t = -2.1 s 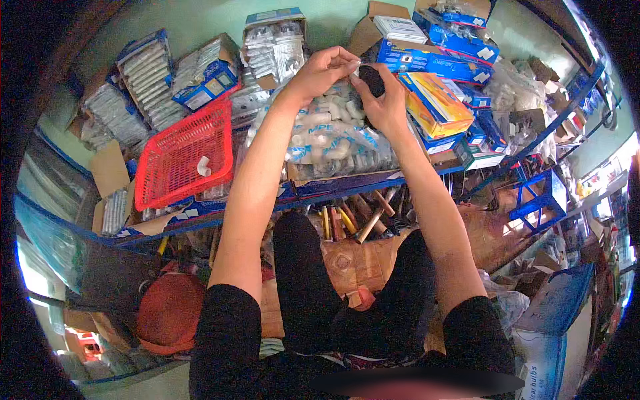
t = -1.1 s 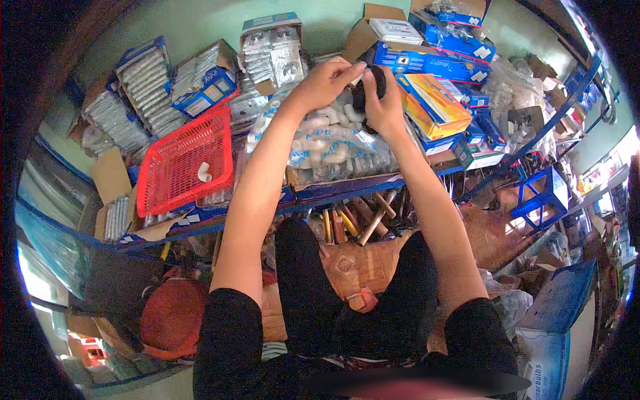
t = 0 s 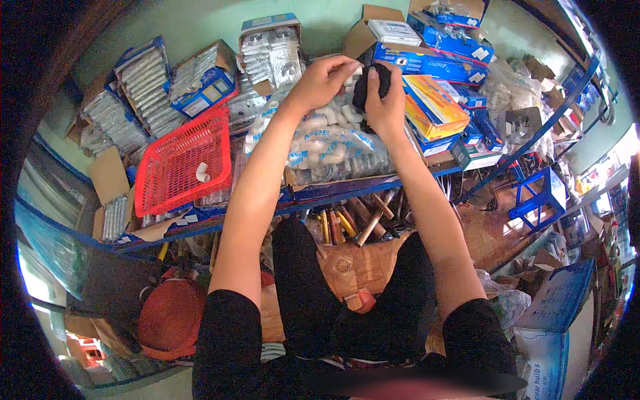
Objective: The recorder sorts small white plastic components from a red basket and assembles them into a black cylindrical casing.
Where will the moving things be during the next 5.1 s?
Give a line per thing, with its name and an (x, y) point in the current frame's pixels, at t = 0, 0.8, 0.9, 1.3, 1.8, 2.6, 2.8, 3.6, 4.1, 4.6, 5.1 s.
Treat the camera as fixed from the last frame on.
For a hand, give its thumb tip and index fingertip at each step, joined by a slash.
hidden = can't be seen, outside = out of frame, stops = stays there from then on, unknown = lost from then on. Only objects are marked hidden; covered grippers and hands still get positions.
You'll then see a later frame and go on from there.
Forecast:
black cloth: (371, 85) (374, 86) (371, 89) (367, 90) (361, 90) (367, 89) (370, 87) (374, 90) (370, 89) (365, 91) (354, 93)
white plastic elbow fitting: (358, 70) (361, 77) (358, 76) (356, 79) (347, 77) (350, 75) (352, 71) (354, 76) (360, 70) (354, 67) (346, 51)
left hand: (358, 72)/(358, 67) (364, 82)/(365, 74) (362, 80)/(360, 78) (359, 74)/(354, 84) (353, 68)/(349, 81) (354, 67)/(353, 79) (356, 77)/(348, 73) (362, 93)/(351, 68) (360, 81)/(358, 63) (352, 70)/(357, 66) (345, 63)/(335, 45)
right hand: (372, 73)/(377, 65) (368, 73)/(371, 70) (365, 75)/(368, 72) (362, 78)/(362, 73) (347, 89)/(358, 75) (356, 85)/(366, 72) (363, 79)/(375, 70) (375, 78)/(381, 73) (368, 83)/(380, 70) (360, 84)/(367, 74) (356, 90)/(358, 79)

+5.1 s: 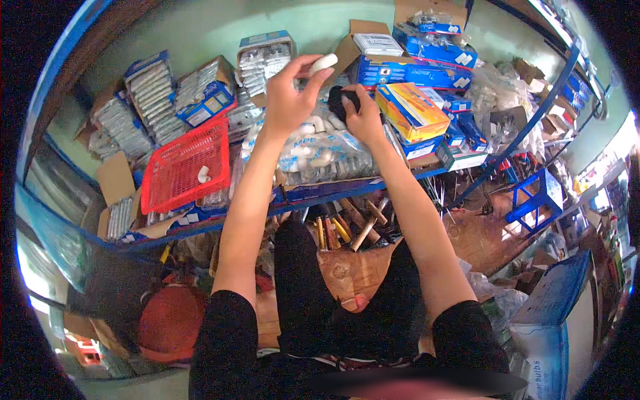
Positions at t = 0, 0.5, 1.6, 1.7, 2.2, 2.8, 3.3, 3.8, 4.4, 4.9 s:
black cloth: (343, 101) (342, 100) (355, 97) (359, 99) (361, 100) (355, 106) (360, 104) (356, 107) stops
white plastic elbow fitting: (324, 63) (185, 172) (189, 180) stops
left hand: (329, 73)/(321, 58) (191, 162)/(180, 167) (344, 92)/(342, 84) (346, 94)/(344, 87) (351, 96)/(352, 85) (349, 92)/(346, 89) (351, 89)/(349, 82) (351, 88)/(347, 89) (354, 88)/(349, 89) (345, 82)/(330, 86)
right hand: (345, 99)/(346, 89) (344, 94)/(347, 86) (355, 87)/(361, 82) (359, 85)/(366, 81) (356, 88)/(360, 83) stops

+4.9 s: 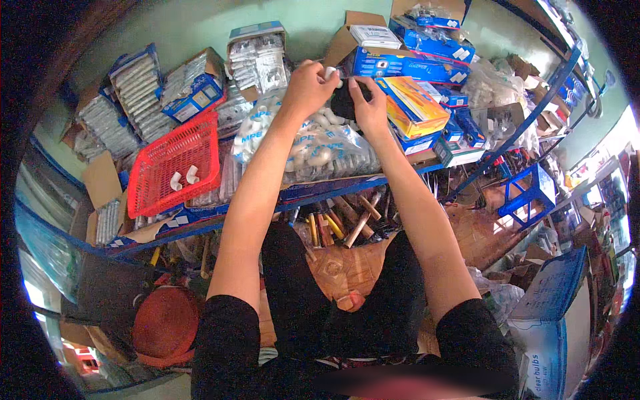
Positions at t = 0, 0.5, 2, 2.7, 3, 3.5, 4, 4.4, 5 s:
white plastic elbow fitting: (331, 74) (336, 83) (335, 89) (343, 87) (339, 84) (320, 62) (189, 172) (196, 175) (196, 175)
left hand: (338, 76)/(321, 80) (341, 89)/(341, 71) (336, 78)/(327, 81) (341, 87)/(336, 87) (339, 79)/(325, 86) (330, 63)/(317, 52) (187, 166)/(181, 163) (313, 119)/(317, 108) (322, 96)/(318, 84)

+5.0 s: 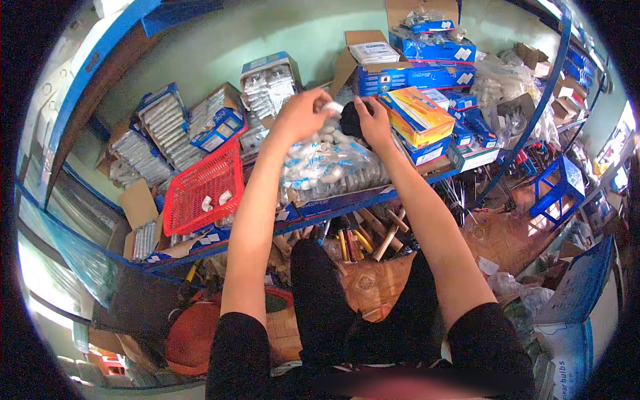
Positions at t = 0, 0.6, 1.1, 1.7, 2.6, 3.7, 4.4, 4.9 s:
white plastic elbow fitting: (334, 107) (352, 103) (343, 99) (353, 103) (351, 105) (354, 107) (349, 101) (342, 97)
left hand: (330, 117)/(325, 106) (345, 106)/(347, 99) (352, 106)/(346, 100) (355, 101)/(348, 101) (352, 108)/(348, 103) (355, 113)/(352, 105) (353, 108)/(353, 99) (344, 103)/(347, 84)

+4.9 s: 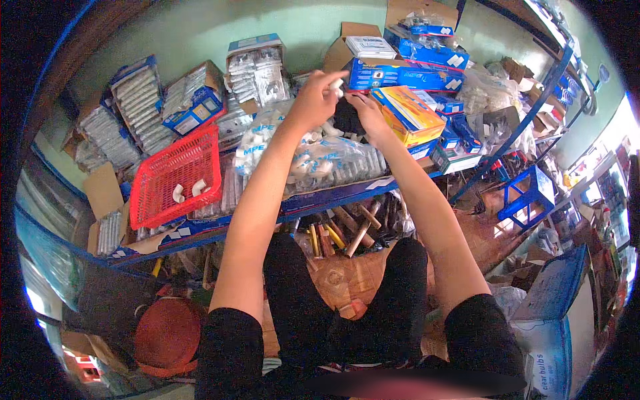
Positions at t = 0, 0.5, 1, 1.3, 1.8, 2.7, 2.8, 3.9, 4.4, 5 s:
white plastic elbow fitting: (337, 88) (342, 101) (350, 100) (348, 100) (348, 98) (344, 103) (345, 104) (330, 74) (166, 167) (190, 169)
left hand: (338, 94)/(344, 75) (342, 105)/(344, 92) (353, 104)/(350, 94) (351, 104)/(347, 100) (352, 98)/(342, 97) (342, 95)/(330, 99) (343, 97)/(331, 100) (332, 77)/(327, 70) (173, 163)/(171, 161) (326, 131)/(325, 125)

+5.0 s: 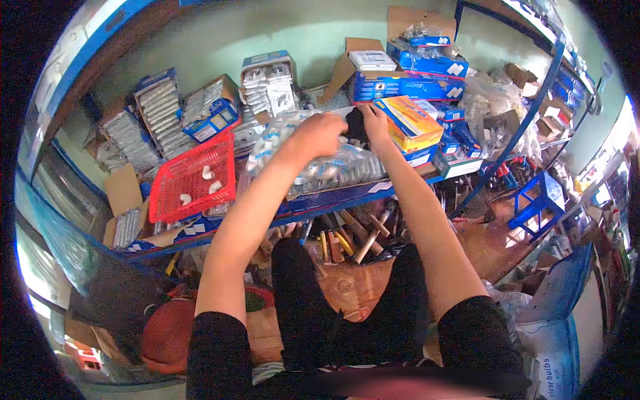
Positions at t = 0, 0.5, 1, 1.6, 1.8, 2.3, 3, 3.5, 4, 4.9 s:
left hand: (335, 140)/(334, 135) (354, 106)/(350, 108) (355, 111)/(354, 108) (354, 102)/(351, 105) (357, 113)/(360, 104) (354, 104)/(338, 114) (356, 108)/(345, 110) (353, 116)/(354, 103) (356, 111)/(352, 107) (354, 111)/(345, 116)

